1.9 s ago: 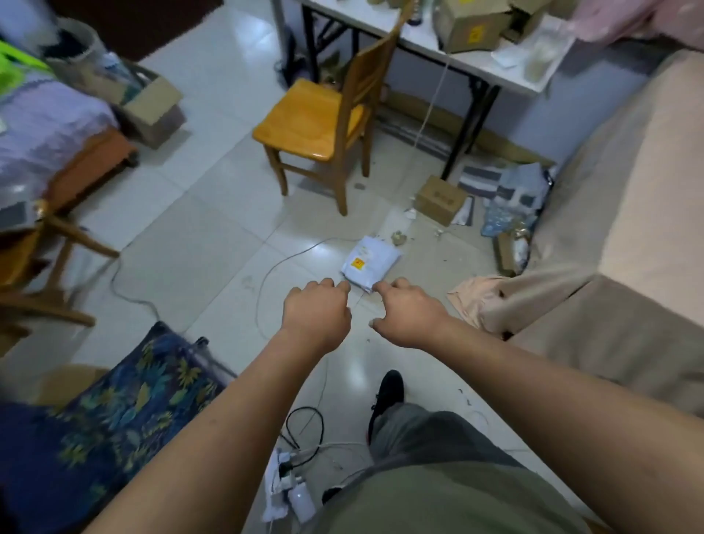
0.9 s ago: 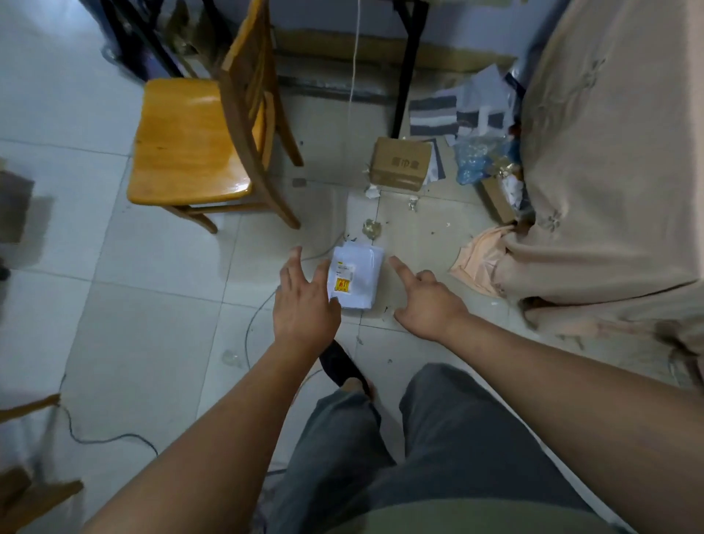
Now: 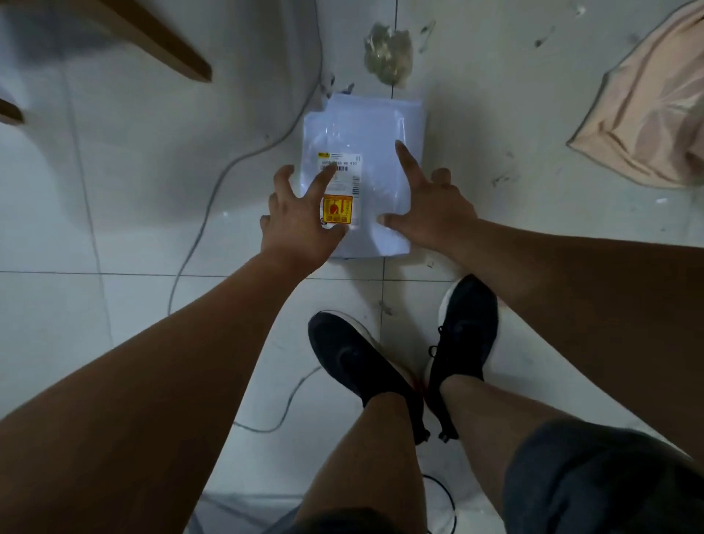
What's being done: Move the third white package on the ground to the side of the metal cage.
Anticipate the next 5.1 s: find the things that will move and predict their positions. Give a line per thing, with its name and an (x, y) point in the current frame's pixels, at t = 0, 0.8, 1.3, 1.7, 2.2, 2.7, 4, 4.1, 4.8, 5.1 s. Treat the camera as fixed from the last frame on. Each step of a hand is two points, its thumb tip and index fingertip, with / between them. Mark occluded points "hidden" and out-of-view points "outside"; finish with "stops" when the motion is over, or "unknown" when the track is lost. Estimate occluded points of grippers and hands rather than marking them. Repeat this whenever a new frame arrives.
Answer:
wide white package with yellow-red sticker: (363, 176) (365, 170) outside hidden hidden hidden hidden hidden hidden hidden
left hand: (347, 226)/(327, 168) (359, 211)/(322, 144) (355, 108)/outside unknown
right hand: (376, 219)/(401, 142) (369, 224)/(403, 133) (400, 121)/outside unknown

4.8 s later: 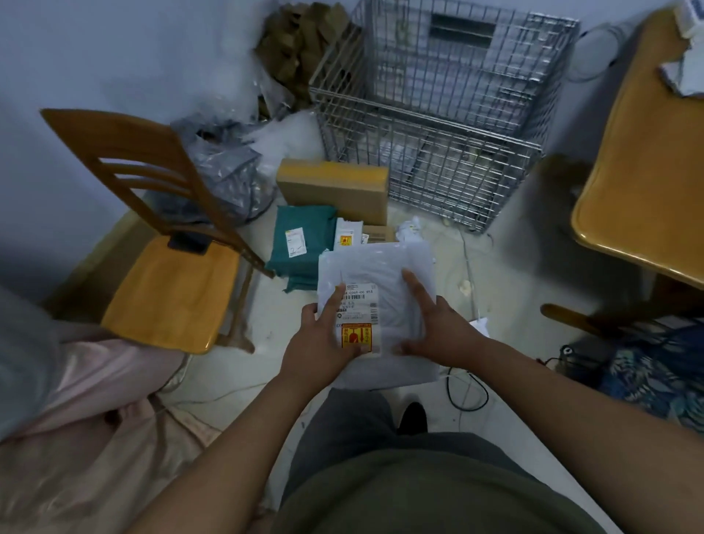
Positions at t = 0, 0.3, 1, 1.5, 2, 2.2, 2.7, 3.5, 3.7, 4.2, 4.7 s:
wide white package with yellow-red sticker: (377, 314) (391, 263) (405, 219) (385, 235) (362, 239) (356, 239) (353, 234) (358, 228) (358, 228) (358, 228) hidden
left hand: (366, 341)/(342, 282) (376, 286)/(364, 234) (389, 236)/(381, 197) (372, 246)/(367, 220) (349, 249)/(348, 228) (347, 245)/(344, 228) (347, 240)/(343, 227) (368, 166)/(370, 163) (384, 138)/(387, 144) (497, 129)/(506, 121) (663, 212)/(683, 198)
right hand: (394, 347)/(409, 266) (397, 299)/(425, 229) (409, 238)/(429, 193) (391, 246)/(403, 220) (366, 250)/(376, 227) (360, 249)/(371, 226) (358, 242)/(367, 222) (378, 172)/(387, 164) (390, 166)/(403, 153) (494, 150)/(527, 133) (633, 234)/(673, 230)

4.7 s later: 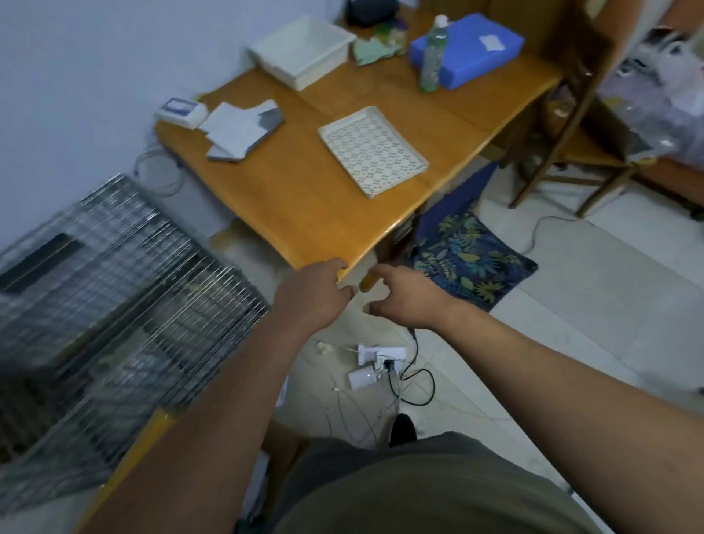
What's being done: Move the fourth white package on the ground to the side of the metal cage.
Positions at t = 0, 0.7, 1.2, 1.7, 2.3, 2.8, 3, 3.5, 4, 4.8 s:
flat white package with white label: hidden (628, 528) (628, 528) (628, 528) (628, 528) (628, 528) (628, 528) (622, 526) outside outside
left hand: (357, 283)/(347, 257) (541, 323)/(549, 299) outside outside outside outside outside (608, 513)/(636, 518) outside outside
right hand: (365, 307)/(369, 270) (565, 381)/(605, 369) outside outside outside outside outside (600, 513)/outside outside outside

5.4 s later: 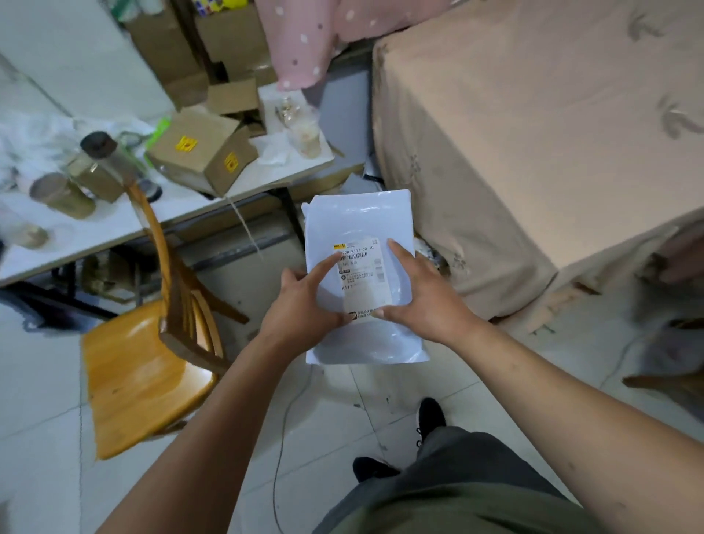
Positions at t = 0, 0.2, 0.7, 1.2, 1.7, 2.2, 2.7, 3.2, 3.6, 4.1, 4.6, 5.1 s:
flat white package with white label: (362, 276) (411, 259) (569, 213) outside outside outside outside outside outside outside outside outside
left hand: (349, 312)/(335, 252) (392, 293)/(381, 226) (540, 244)/(549, 172) (703, 297)/outside outside outside outside outside outside outside outside outside
right hand: (374, 311)/(392, 238) (420, 295)/(445, 221) (575, 255)/(628, 186) outside outside outside outside outside outside outside outside outside

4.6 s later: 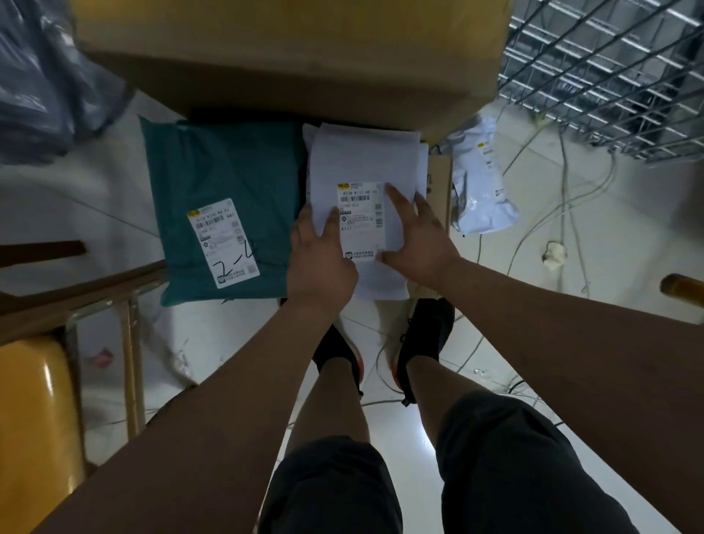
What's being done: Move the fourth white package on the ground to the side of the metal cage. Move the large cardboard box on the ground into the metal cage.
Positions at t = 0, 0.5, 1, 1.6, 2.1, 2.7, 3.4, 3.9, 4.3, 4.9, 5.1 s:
large cardboard box with yellow tape: (292, 61) (292, 61) (292, 61) (309, 48) (311, 72) (318, 71) (243, 105) (233, 112) (235, 125) (234, 126) (240, 125)
left hand: (344, 257)/(330, 207) (325, 181)/(311, 113) (257, 4)/outside outside (210, 46)/outside (252, 70)/outside (123, 100)/outside (95, 132)/outside (92, 163)/outside (133, 188)/(45, 7) (83, 64)/outside
right hand: (377, 253)/(392, 182) (372, 197)/(402, 92) (433, 67)/outside (442, 16)/outside (407, 66)/outside (379, 85)/outside outside outside outside/(447, 23) outside/(428, 50) outside/(436, 61)

